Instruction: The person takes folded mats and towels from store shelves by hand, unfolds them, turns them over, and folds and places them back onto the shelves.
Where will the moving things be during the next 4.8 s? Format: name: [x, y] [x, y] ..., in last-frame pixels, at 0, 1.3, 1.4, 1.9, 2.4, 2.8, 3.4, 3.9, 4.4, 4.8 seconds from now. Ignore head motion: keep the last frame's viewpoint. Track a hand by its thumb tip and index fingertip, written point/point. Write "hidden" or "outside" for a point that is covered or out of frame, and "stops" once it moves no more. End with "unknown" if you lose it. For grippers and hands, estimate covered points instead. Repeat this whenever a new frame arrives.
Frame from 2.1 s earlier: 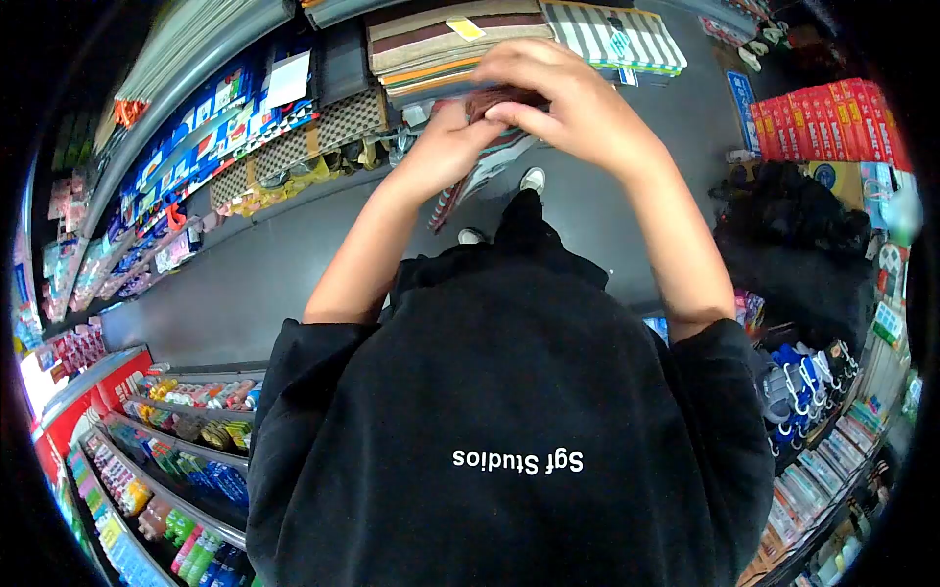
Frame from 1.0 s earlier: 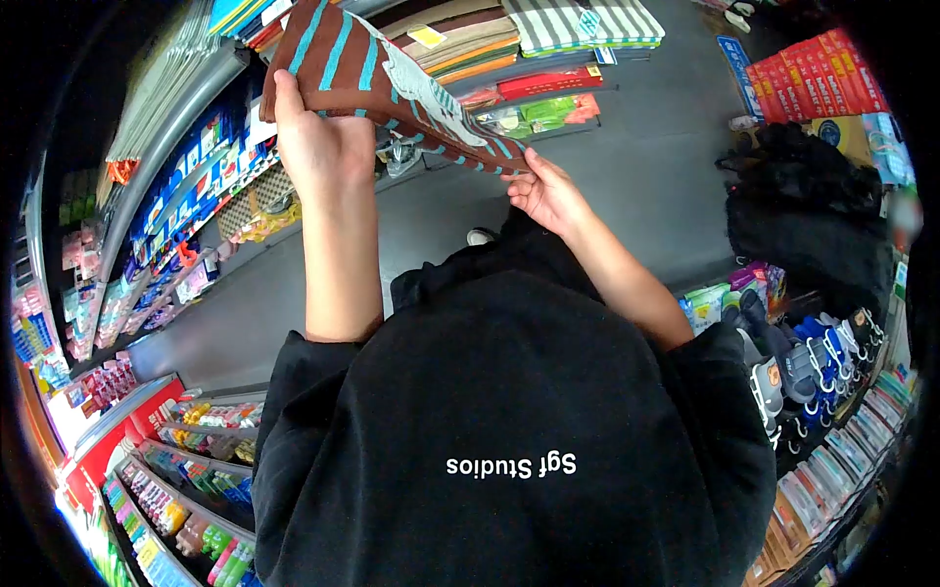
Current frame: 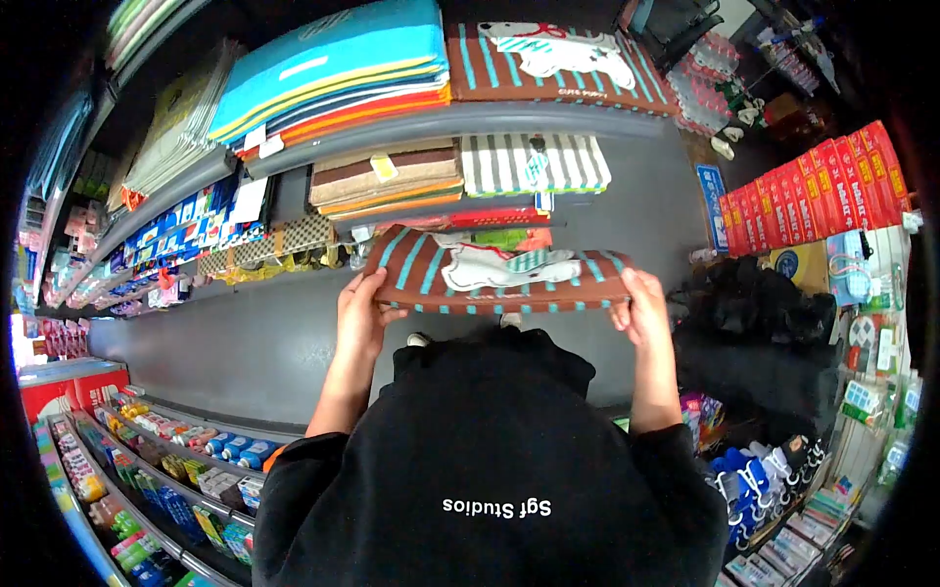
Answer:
brown towel with blue stripes and puppy print: [499, 273] [573, 55] [573, 55] [571, 56] [587, 53] [535, 56] stops
left hand: [373, 269]/[385, 263] [478, 65]/[448, 65] [473, 62]/[444, 62] [471, 72]/[444, 72] [498, 38]/[482, 27] [529, 45]/[501, 20] [537, 49]/[539, 42] [331, 146]/[336, 130] [74, 240]/[73, 225] unknown
right hand: [627, 267]/[613, 288] [665, 81]/[669, 102] [666, 84]/[667, 105] [666, 90]/[672, 112] [669, 63]/[670, 58] [566, 53]/[572, 26] [667, 54]/[670, 49] [553, 41]/[557, 41] unknown

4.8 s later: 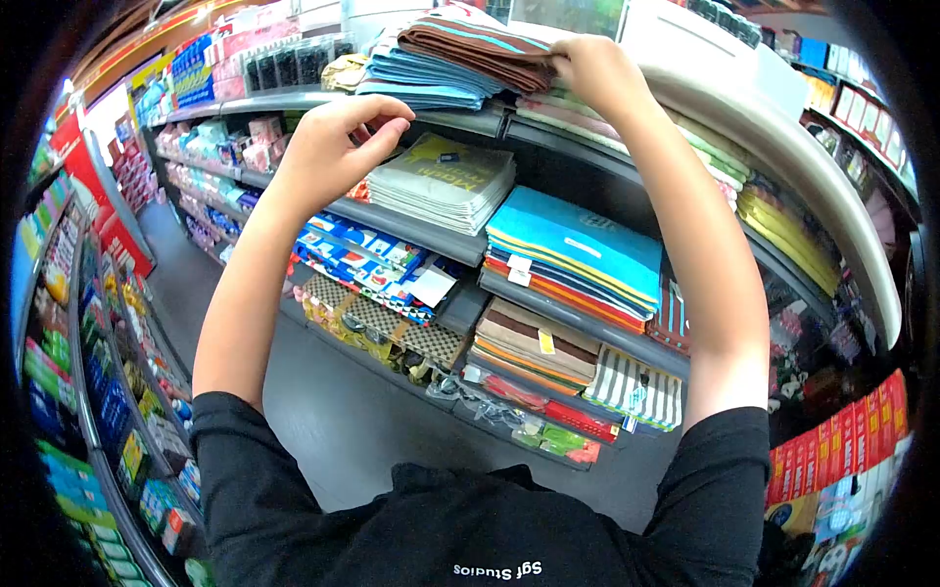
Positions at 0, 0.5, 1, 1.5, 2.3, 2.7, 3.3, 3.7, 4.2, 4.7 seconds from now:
brown towel with blue stripes and puppy print: [477, 35] [461, 193] [447, 385] [472, 391] [491, 423] [526, 427] [507, 437] [476, 415] [450, 409] [455, 412]

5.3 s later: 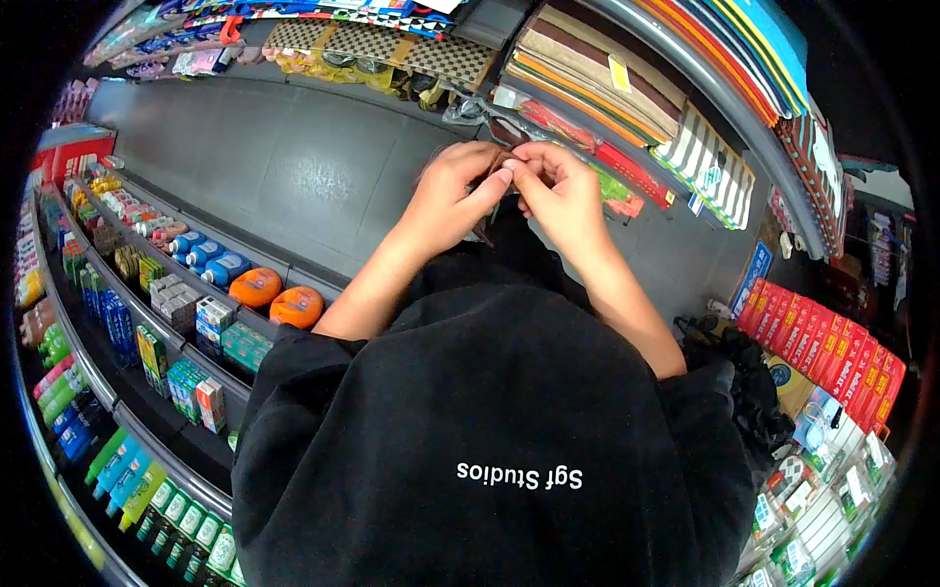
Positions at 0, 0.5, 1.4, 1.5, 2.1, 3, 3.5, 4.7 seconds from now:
brown towel with blue stripes and puppy print: [499, 176] [509, 185] [468, 172] [467, 173] [506, 132] [516, 146] [518, 205] [468, 186]
left hand: [502, 166]/[505, 161] [511, 172]/[512, 162] [401, 120]/[418, 106] [383, 117]/[399, 103] [303, 100]/[329, 91] [365, 87]/[390, 72] [498, 179]/[503, 159] [363, 151]/[366, 122]
right hand: [512, 165]/[513, 158] [524, 169]/[521, 161] [565, 227]/[564, 212] [571, 220]/[569, 207] [694, 171]/[698, 163] [657, 173]/[663, 165] [590, 156]/[588, 148] [581, 182]/[566, 187]

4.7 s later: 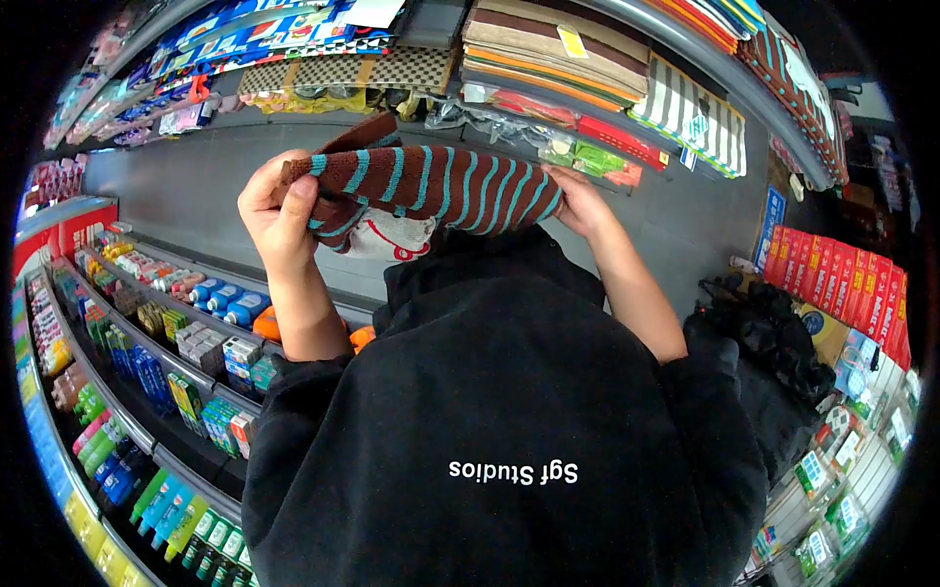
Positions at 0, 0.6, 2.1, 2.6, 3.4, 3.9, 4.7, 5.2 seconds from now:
brown towel with blue stripes and puppy print: [423, 188] [433, 182] [483, 183] [544, 168] [582, 172] [586, 181] [558, 145] [548, 151]
left hand: [300, 182]/[301, 156] [399, 156]/[394, 126] [459, 214]/[440, 176] [421, 205]/[402, 190] [441, 214]/[438, 204] [444, 207]/[439, 196] [440, 237]/[438, 226] [440, 234]/[442, 216]
right hand: [550, 159]/[537, 167] [570, 149]/[567, 150] [530, 167]/[531, 147] [718, 121]/[729, 95] [784, 152]/[793, 128] [784, 143]/[795, 124] [669, 65]/[669, 71] [685, 79]/[688, 79]

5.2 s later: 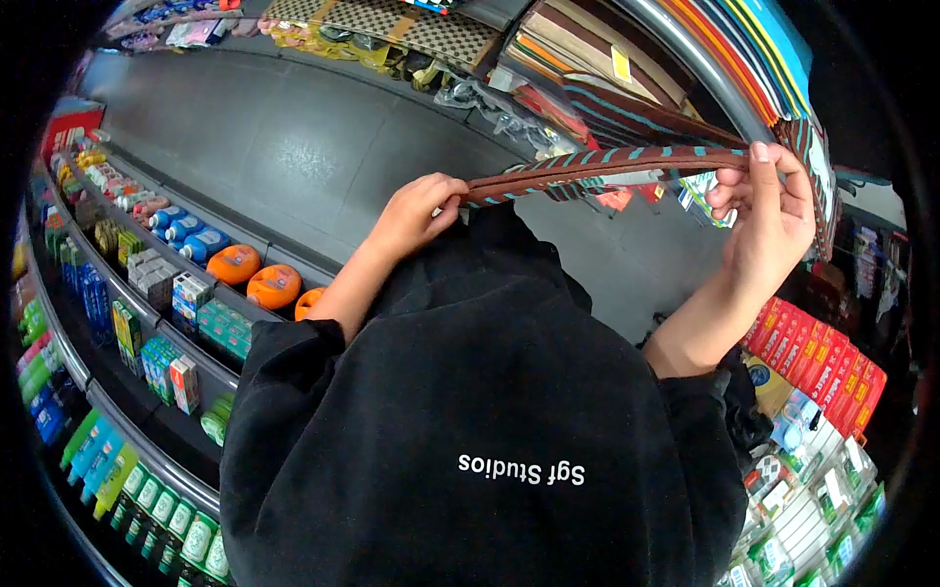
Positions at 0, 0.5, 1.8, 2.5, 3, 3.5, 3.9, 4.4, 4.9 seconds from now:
brown towel with blue stripes and puppy print: [609, 158] [622, 173] [586, 137] [596, 147] [580, 150] [532, 173] [531, 178] [543, 177] [606, 194]
left hand: [456, 207]/[465, 188] [473, 211]/[469, 197] [512, 212]/[502, 163] [526, 214]/[507, 150] [414, 152]/[420, 126] [340, 231]/[378, 206] [345, 237]/[350, 221] [352, 184]/[346, 176] [432, 125]/[430, 120]
right hand: [758, 146]/[756, 146] [782, 177]/[777, 171] [688, 128]/[690, 96] [687, 121]/[687, 93] [717, 137]/[718, 110] [685, 164]/[677, 148] [699, 167]/[690, 152] [730, 197]/[721, 182] [743, 218]/[743, 198]

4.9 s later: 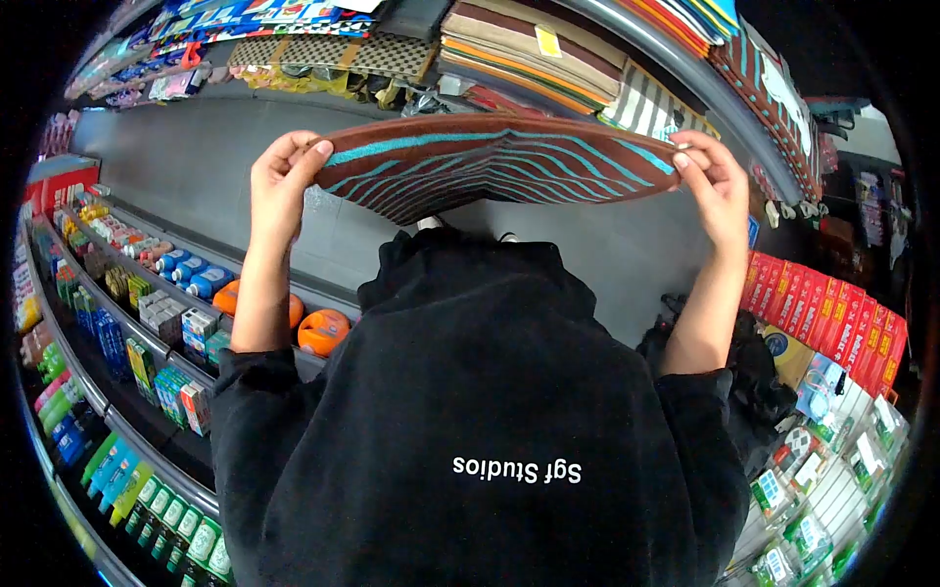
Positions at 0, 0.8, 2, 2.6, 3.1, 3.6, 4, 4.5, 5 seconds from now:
brown towel with blue stripes and puppy print: [496, 164] [632, 193] [665, 242] [675, 242] [647, 243] [669, 247] [644, 259] [668, 250] [670, 271]
left hand: [327, 144]/[328, 139] [623, 196]/[615, 178] [646, 235]/[653, 217] [650, 233]/[653, 213] [611, 234]/[614, 213] [647, 243]/[664, 228] [576, 209]/[573, 195] [570, 251]/[566, 227] [576, 255]/[575, 244]
right hand: [678, 157]/[675, 136] [644, 212]/[650, 193] [704, 242]/[703, 213] [689, 255]/[714, 202] [685, 243]/[682, 231] [671, 262]/[678, 220] [696, 250]/[693, 232] [737, 277]/[740, 261] [738, 309]/[743, 288]

